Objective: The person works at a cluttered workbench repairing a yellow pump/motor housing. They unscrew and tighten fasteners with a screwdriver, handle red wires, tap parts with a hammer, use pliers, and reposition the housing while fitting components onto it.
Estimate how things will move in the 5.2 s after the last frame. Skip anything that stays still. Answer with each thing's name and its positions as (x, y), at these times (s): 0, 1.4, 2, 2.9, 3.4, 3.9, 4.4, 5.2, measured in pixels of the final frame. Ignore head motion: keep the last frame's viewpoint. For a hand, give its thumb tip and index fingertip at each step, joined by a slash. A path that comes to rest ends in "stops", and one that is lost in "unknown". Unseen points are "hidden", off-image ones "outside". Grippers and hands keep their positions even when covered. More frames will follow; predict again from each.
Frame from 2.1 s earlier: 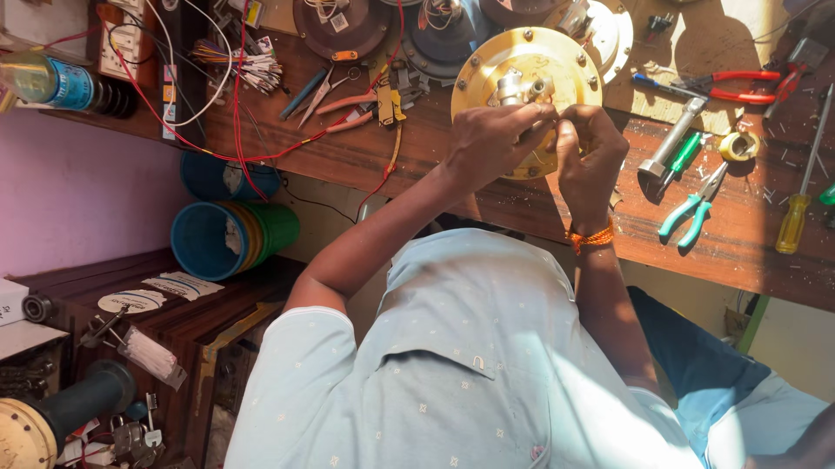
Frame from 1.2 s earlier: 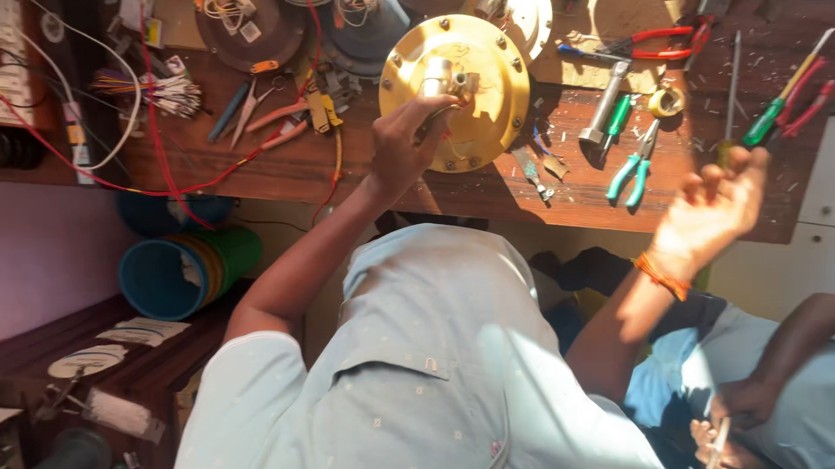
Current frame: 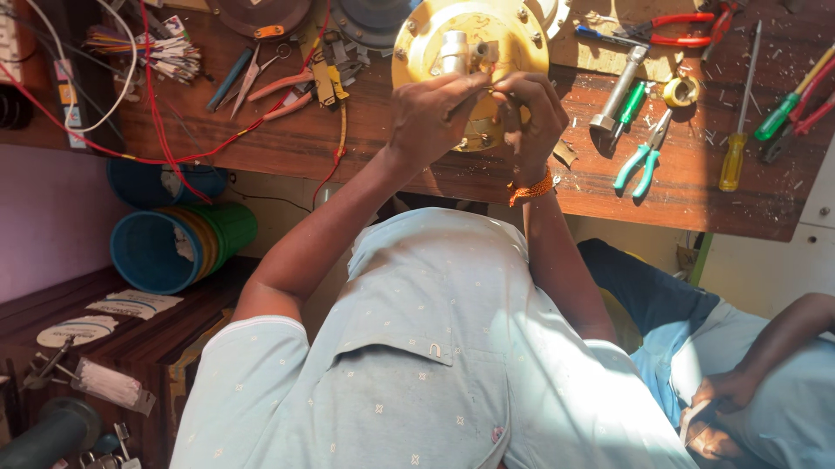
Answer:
yellow round motor housing: (471, 68) (485, 87) (488, 68) (502, 75) (491, 75) stops
green-handled screwdriver: (628, 111) (628, 111) (643, 106) (579, 110) (556, 113) (551, 110) (553, 104) (578, 98)
left hand: (480, 93)/(490, 77) (471, 49)/(459, 15) (463, 79)/(497, 39) (471, 80)/(499, 59) (462, 81)/(490, 60) (469, 74)/(489, 53) (468, 76)/(490, 56) (464, 79)/(488, 57)
right hand: (497, 89)/(503, 86) (554, 108)/(562, 95) (628, 126)/(624, 111) (550, 99)/(547, 91) (535, 104)/(531, 98) (525, 100)/(529, 94) (513, 114)/(540, 85) (533, 99)/(559, 47)

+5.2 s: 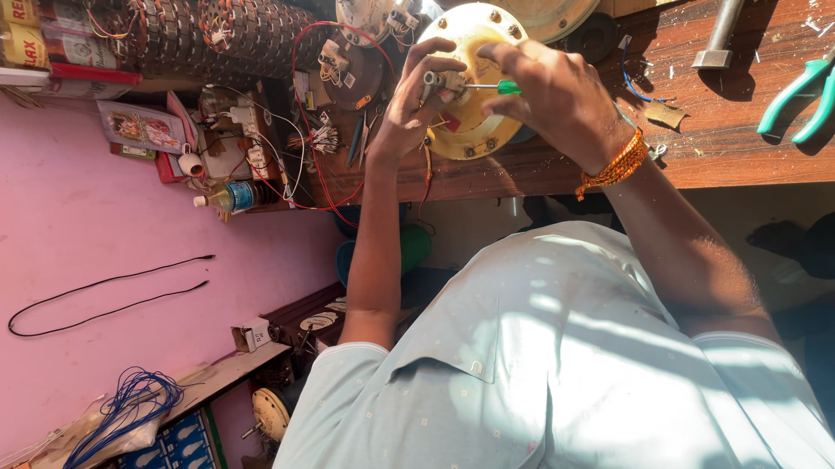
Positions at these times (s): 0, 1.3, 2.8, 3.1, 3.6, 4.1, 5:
green-handled screwdriver: (504, 87) (485, 91) (658, 55) (727, 18) (581, 62) (522, 66) (509, 80)
left hand: (449, 95)/(462, 68) (454, 90)/(441, 55) (457, 89)/(449, 54) (453, 95)/(448, 61) (458, 88)/(454, 63) (453, 92)/(451, 66) (447, 99)/(449, 68)
right hand: (485, 98)/(483, 44) (470, 83)/(472, 76) (639, 81)/(677, 6) outside (603, 48)/(642, 4) (517, 66)/(558, 38) (498, 86)/(535, 58)

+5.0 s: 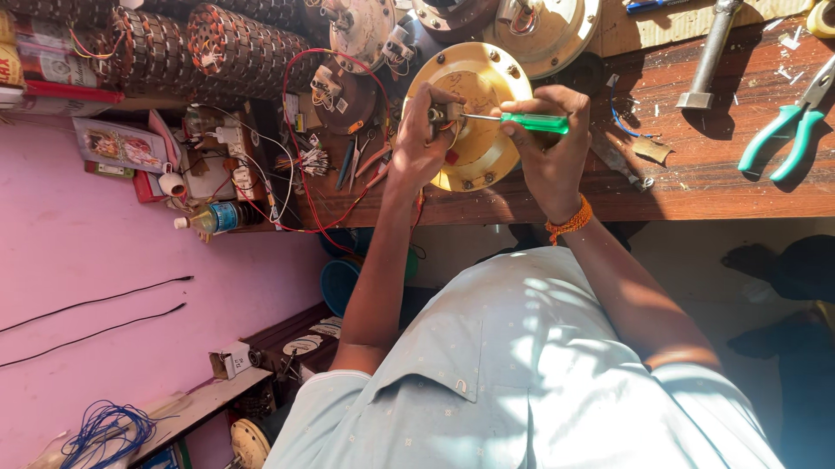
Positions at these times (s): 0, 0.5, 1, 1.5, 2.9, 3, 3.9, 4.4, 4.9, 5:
yellow round motor housing: (470, 116) (472, 112) (475, 112) (475, 113) (475, 110) (475, 109) (482, 103) stops
green-handled screwdriver: (522, 121) (520, 103) (533, 91) (533, 89) (534, 79) (538, 81) (644, 87) (540, 157) (489, 171) (504, 169)
left hand: (450, 131)/(453, 102) (450, 128)/(454, 97) (458, 125)/(460, 95) (462, 131)/(464, 96) (459, 126)/(460, 94) (460, 127)/(462, 94) (426, 159)/(417, 131) (460, 173)/(448, 158) (455, 184)/(451, 172) (448, 179)/(447, 165)
right hand: (504, 123)/(541, 97) (504, 109)/(527, 70) (514, 95)/(544, 57) (522, 81)/(549, 53) (512, 82)/(538, 44) (518, 80)/(549, 51) (611, 110)/(684, 25) (512, 146)/(504, 140) (457, 152)/(449, 145) (475, 140)/(472, 137)

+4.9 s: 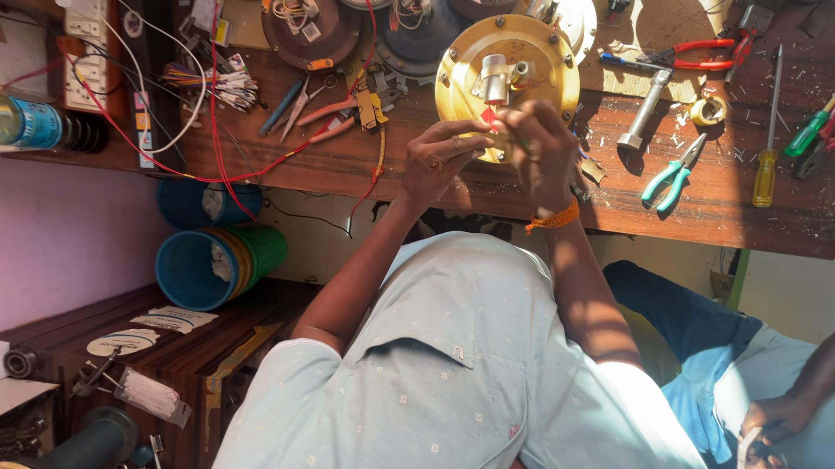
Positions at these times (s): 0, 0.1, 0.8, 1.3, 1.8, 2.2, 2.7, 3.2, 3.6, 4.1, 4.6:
green-handled screwdriver: (535, 146) (548, 148) (551, 149) (560, 133) (561, 128) (563, 168) (567, 151) (571, 132) (571, 133) (574, 142) (558, 162)
left hand: (480, 154)/(488, 138) (478, 145)/(488, 131) (522, 109)/(528, 99) (519, 111)/(533, 99) (525, 112)/(528, 105) (514, 116)/(532, 105) (531, 110)/(535, 106) (530, 114)/(534, 105) (537, 114)/(548, 103) (538, 107)/(538, 104) (537, 115)/(540, 110)
right hand: (501, 121)/(504, 111) (524, 114)/(527, 109) (539, 124)/(542, 116) (540, 107)/(550, 102) (542, 105)/(547, 100) (543, 108)/(536, 111) (541, 118)/(551, 107) (547, 115)/(549, 111) (540, 125)/(556, 98) (548, 114)/(555, 110) (558, 112)/(552, 117)

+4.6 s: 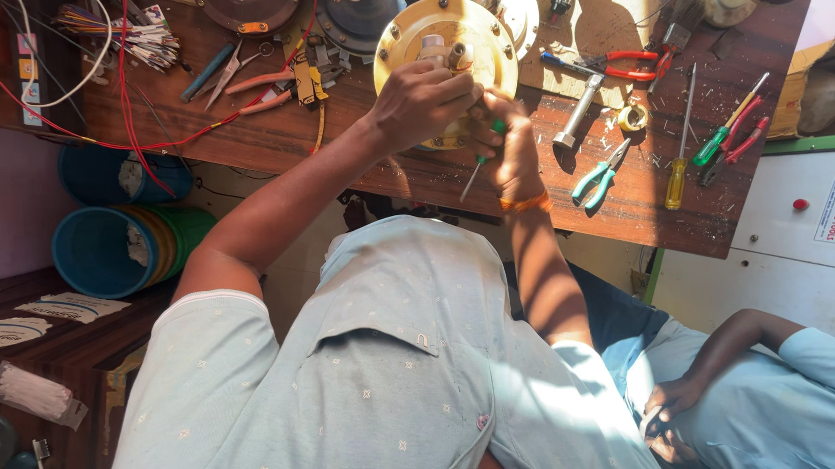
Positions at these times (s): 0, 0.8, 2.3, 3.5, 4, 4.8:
green-handled screwdriver: (487, 151) (508, 117) (529, 104) (502, 125) (506, 167) (443, 150)
left hand: (467, 100)/(469, 95) (465, 97)/(465, 93) (475, 87)/(485, 62) (469, 93)/(475, 69) (472, 85)/(456, 36) (423, 81)/(445, 53)
right hand: (487, 99)/(482, 105) (486, 98)/(481, 100) (502, 78)/(508, 73) (483, 95)/(477, 96) (523, 151)/(543, 148) (424, 167)/(436, 153)

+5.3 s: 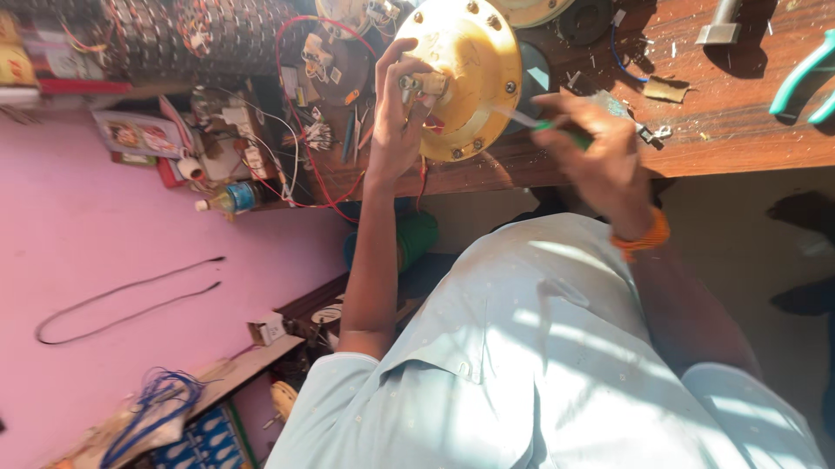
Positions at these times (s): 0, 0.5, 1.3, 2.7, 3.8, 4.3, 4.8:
green-handled screwdriver: (543, 126) (485, 117) (480, 110) (478, 96) (487, 78) (490, 78) (496, 71)
right hand: (541, 130)/(542, 108) (476, 123)/(481, 105) (471, 118)/(486, 90) (464, 115)/(479, 67) (466, 91)/(498, 60) (471, 96)/(496, 50) (490, 88)/(496, 70)

